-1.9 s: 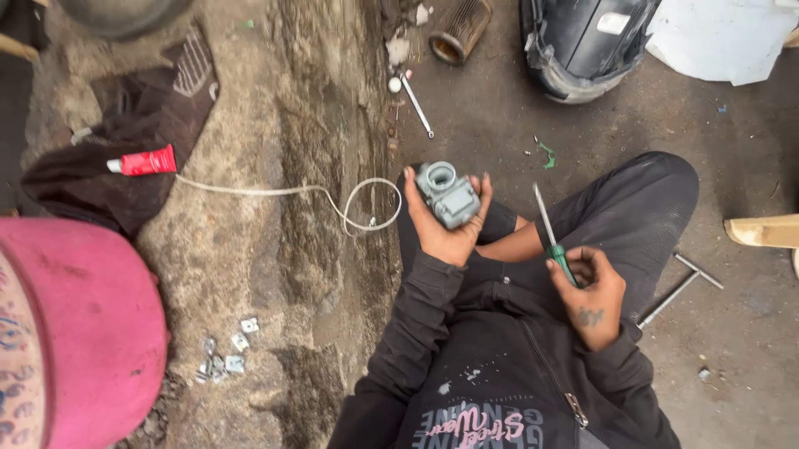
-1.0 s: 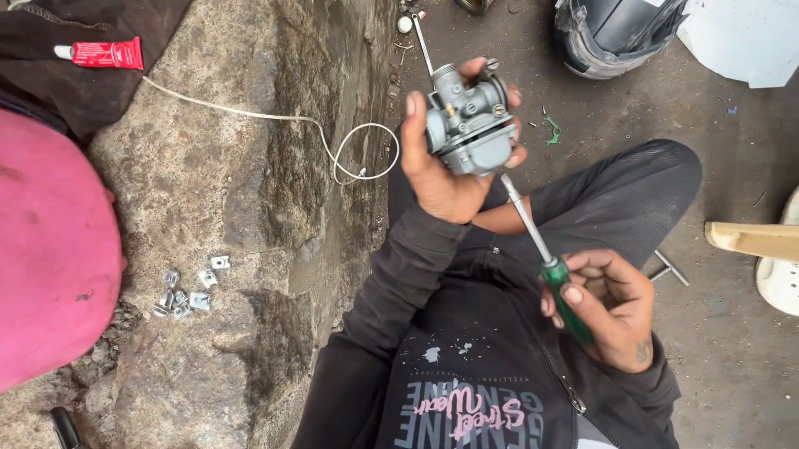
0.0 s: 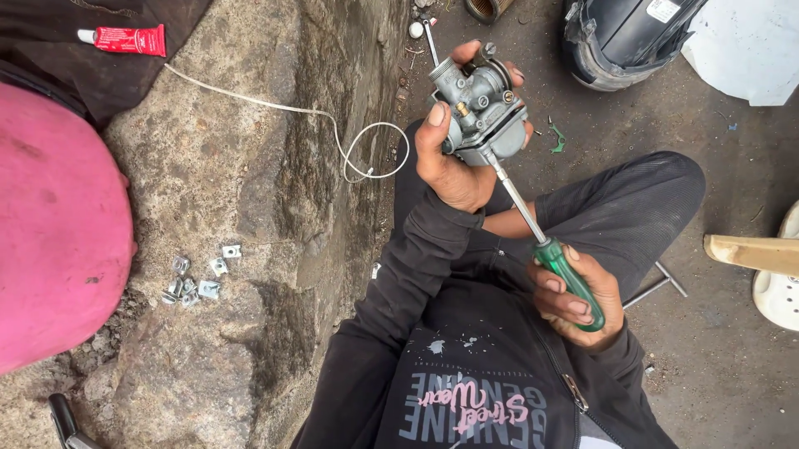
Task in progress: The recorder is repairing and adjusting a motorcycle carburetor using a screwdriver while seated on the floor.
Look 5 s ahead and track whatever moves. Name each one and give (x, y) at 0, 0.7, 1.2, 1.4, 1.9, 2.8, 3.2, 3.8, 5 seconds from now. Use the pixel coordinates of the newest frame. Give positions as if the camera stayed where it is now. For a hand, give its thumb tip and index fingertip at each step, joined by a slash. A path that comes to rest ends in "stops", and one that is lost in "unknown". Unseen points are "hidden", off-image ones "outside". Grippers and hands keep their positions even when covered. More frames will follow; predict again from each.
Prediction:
grey metal carburetor: (479, 110) (476, 113) (460, 111) (462, 129) (491, 87) (502, 113) (505, 142) (457, 59) (474, 146)
green-handled screwdriver: (543, 242) (538, 241) (552, 212) (564, 209) (560, 218) (576, 228) (587, 243) (577, 255) (525, 258)
left hand: (434, 111)/(475, 54) (434, 117)/(469, 60) (418, 106)/(447, 65) (430, 118)/(462, 95) (374, 64)/(447, 21) (413, 76)/(531, 46) (462, 94)/(533, 107) (312, 11)/outside (455, 114)/(493, 131)
right hand: (573, 247)/(544, 257) (570, 247)/(552, 271) (551, 229)/(581, 225) (558, 231)/(580, 221) (555, 235)/(564, 228) (572, 239)/(578, 234) (595, 264)/(587, 254) (592, 275)/(571, 271) (549, 261)/(520, 283)

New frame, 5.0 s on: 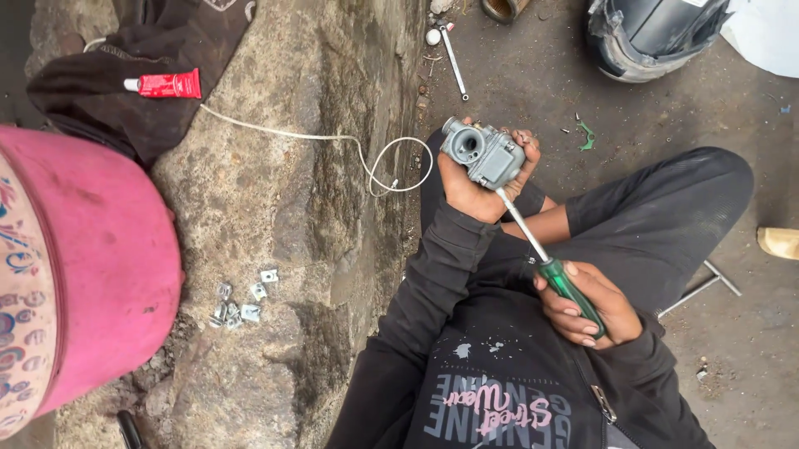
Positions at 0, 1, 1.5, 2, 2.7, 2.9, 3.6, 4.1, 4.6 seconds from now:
grey metal carburetor: (483, 152) (499, 150) (497, 149) (499, 152) (495, 156) (494, 155) (488, 152) (480, 149) (483, 156)
green-handled screwdriver: (547, 261) (548, 259) (544, 263) (547, 268) (542, 268) (542, 269) (547, 259) (562, 245) (586, 245)
left hand: (462, 122)/(501, 136) (470, 107)/(513, 125) (478, 109)/(518, 125) (477, 105)/(519, 126) (484, 109)/(523, 130) (483, 107)/(523, 129) (463, 105)/(509, 128) (445, 115)/(488, 127) (432, 109)/(523, 128)
right hand: (572, 263)/(543, 287) (571, 265)/(549, 288) (566, 267)/(546, 291) (568, 269)/(549, 294) (565, 269)/(543, 296) (567, 271)/(544, 299) (556, 287)/(564, 263) (568, 266)/(599, 261) (580, 264)/(600, 263)

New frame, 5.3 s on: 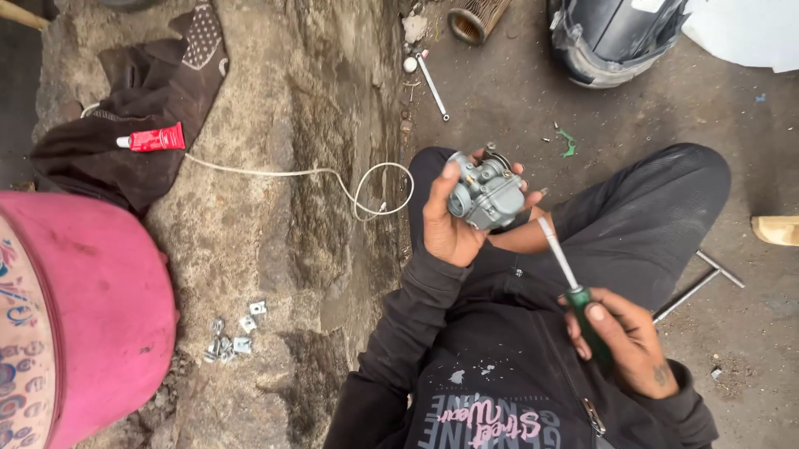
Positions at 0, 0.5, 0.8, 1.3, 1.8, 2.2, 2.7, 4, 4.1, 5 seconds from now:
grey metal carburetor: (486, 190) (496, 184) (493, 181) (485, 181) (477, 185) (475, 194) (468, 197) (485, 169) (502, 198) (530, 174)
green-handled screwdriver: (576, 288) (556, 290) (554, 282) (561, 275) (566, 263) (586, 246) (591, 246) (584, 233) (584, 237) (580, 227)
left hand: (447, 168)/(482, 155) (466, 160)/(496, 142) (465, 159)/(492, 140) (477, 165)/(473, 136) (475, 168)/(460, 141) (460, 168)/(463, 163) (380, 186)/(455, 140) (466, 152)/(488, 152) (468, 171)/(502, 175) (519, 151)/(527, 150)
right hand: (596, 308)/(567, 298) (576, 310)/(548, 303) (569, 308)/(554, 285) (570, 302)/(568, 277) (576, 287)/(602, 271) (593, 265)/(621, 265) (587, 263)/(613, 256) (580, 253)/(590, 253) (581, 253)/(593, 252) (577, 244)/(596, 243)

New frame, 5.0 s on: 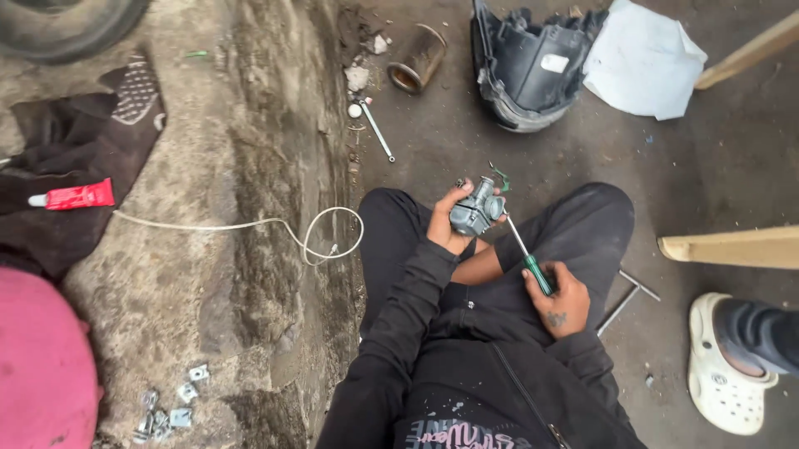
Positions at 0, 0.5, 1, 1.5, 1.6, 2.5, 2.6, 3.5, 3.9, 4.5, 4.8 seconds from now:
grey metal carburetor: (477, 208) (432, 152) (462, 228) (463, 197) (461, 197) (462, 197) (459, 196) (435, 196) (403, 180) (414, 236) (421, 208)
green-handled screwdriver: (527, 256) (532, 256) (536, 266) (509, 286) (509, 284) (505, 287) (502, 285) (512, 270) (521, 260) (520, 260) (514, 257)
left hand: (465, 187)/(473, 185) (357, 132)/(419, 100) (437, 207)/(468, 211) (440, 178)/(461, 179) (439, 177)/(460, 178) (435, 178)/(470, 177) (432, 178)/(466, 176) (410, 181)/(442, 176) (339, 164)/(448, 137) (384, 228)/(417, 216) (380, 204)/(409, 180)
right hand: (526, 273)/(543, 270) (530, 272)/(548, 268) (543, 286)/(542, 278) (528, 307)/(510, 302) (531, 302)/(510, 301) (530, 294)/(507, 314) (527, 294)/(505, 314) (510, 290)/(526, 282) (518, 281)/(521, 278) (517, 279)/(522, 275) (510, 274)/(517, 273)

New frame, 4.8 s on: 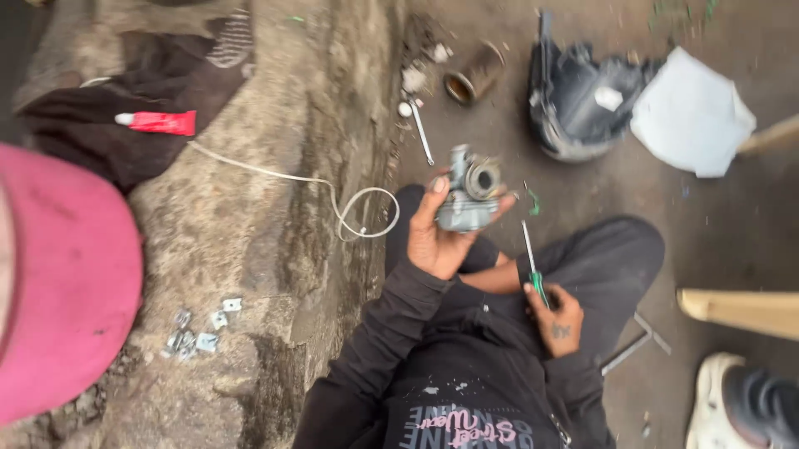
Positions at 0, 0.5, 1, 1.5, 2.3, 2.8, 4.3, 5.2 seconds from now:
grey metal carburetor: (468, 193) (446, 217) (454, 206) (466, 252) (469, 232) (462, 243) (347, 358) hidden
green-handled screwdriver: (534, 271) (535, 267) (535, 266) (542, 269) (546, 264) (533, 268) hidden (498, 291)
left hand: (432, 181)/(461, 166) (421, 177)/(461, 195) (433, 164)/(484, 183) (455, 214)/(480, 221) (432, 212)/(485, 216) (429, 210)/(480, 225) (309, 332)/(354, 330) (540, 189)/(538, 187)
right hand: (528, 286)/(534, 287) (531, 283)/(539, 285) (530, 281)/(539, 285) (536, 280)/(545, 284) (539, 280)/(552, 281) (531, 284)/(543, 283) (586, 383)/(590, 373) (486, 303)/(482, 276)

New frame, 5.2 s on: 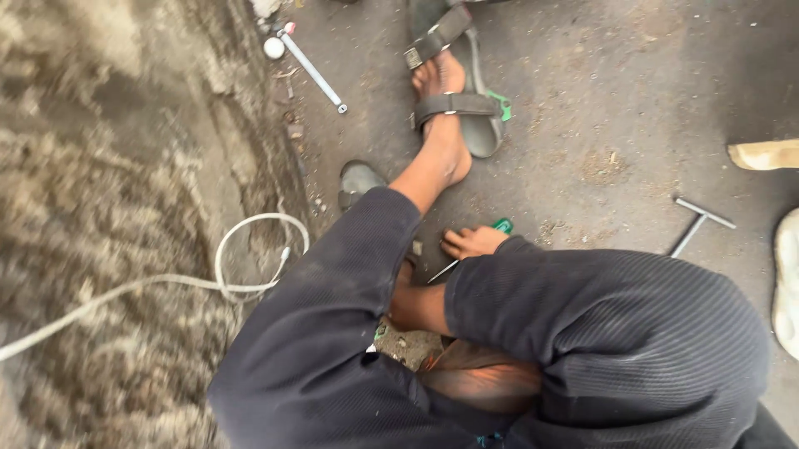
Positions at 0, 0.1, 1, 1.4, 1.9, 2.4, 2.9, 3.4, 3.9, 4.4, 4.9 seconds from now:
grey metal carburetor: hidden hidden (341, 362) (358, 303) (344, 236) (419, 229) (463, 327) (403, 277) (328, 264) (321, 279) (305, 287)
green-handled screwdriver: (471, 249) (468, 253) (755, 129) (475, 45) (529, 30) (585, 325) (597, 424) (565, 377) (543, 339) (528, 355) (496, 353)
left hand: (475, 94)/(475, 88) (487, 96)/(485, 90) (308, 327)/(363, 344) (322, 270)/(380, 267) (289, 208)/(358, 195) (347, 209)/(440, 167) (365, 322)/(507, 231) (308, 262)/(444, 183) (354, 280)/(315, 183) (231, 271)/(333, 205) (215, 283)/(319, 209)
right hand: (460, 272)/(445, 237) (466, 276)/(456, 242) (727, 146)/(742, 140) (484, 57)/(485, 54) (523, 33)/(523, 17) (617, 368)/(585, 304) (663, 448)/(568, 429) (620, 405)/(530, 375) (590, 368)/(519, 333) (574, 379)/(501, 355) (545, 374)/(476, 361)

